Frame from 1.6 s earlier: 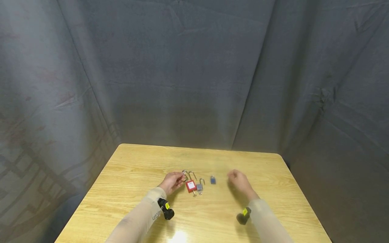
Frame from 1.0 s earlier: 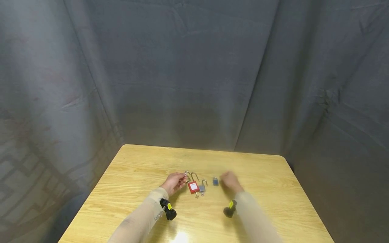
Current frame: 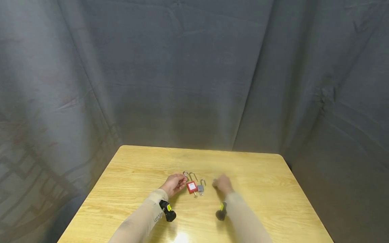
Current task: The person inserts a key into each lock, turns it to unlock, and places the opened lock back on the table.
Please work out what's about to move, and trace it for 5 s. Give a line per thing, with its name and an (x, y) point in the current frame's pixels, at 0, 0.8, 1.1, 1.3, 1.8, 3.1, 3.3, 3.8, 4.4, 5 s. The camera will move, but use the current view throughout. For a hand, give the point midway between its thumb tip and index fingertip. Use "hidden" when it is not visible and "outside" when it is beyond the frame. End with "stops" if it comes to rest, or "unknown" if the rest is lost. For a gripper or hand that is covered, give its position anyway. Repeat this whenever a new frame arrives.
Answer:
small blue padlock: (215, 182) (205, 174) (201, 171) (200, 172) (200, 172) (197, 170) stops
small silver key: (185, 175) (186, 176) (185, 176) (186, 176) (192, 174) (197, 174) hidden hidden hidden hidden
left hand: (187, 178) (187, 178) (187, 178) (187, 179) (194, 177) (201, 177) stops

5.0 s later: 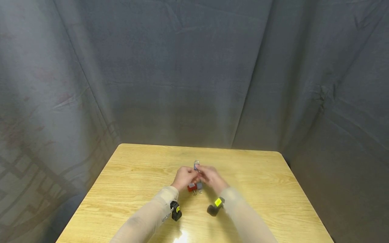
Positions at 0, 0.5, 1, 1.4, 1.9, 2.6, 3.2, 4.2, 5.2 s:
small blue padlock: (196, 166) (196, 166) (198, 167) (197, 168) (194, 168) (193, 170) (191, 172) (192, 173) (197, 173)
left hand: (200, 176) (199, 178) (199, 179) (195, 165) (197, 162) (196, 162) (197, 165) (197, 166) (185, 168)

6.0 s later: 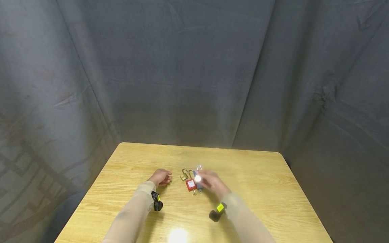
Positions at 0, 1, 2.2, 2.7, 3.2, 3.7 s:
small blue padlock: (197, 173) (208, 178) (209, 182) stops
right hand: (198, 174) (209, 179) (210, 185) stops

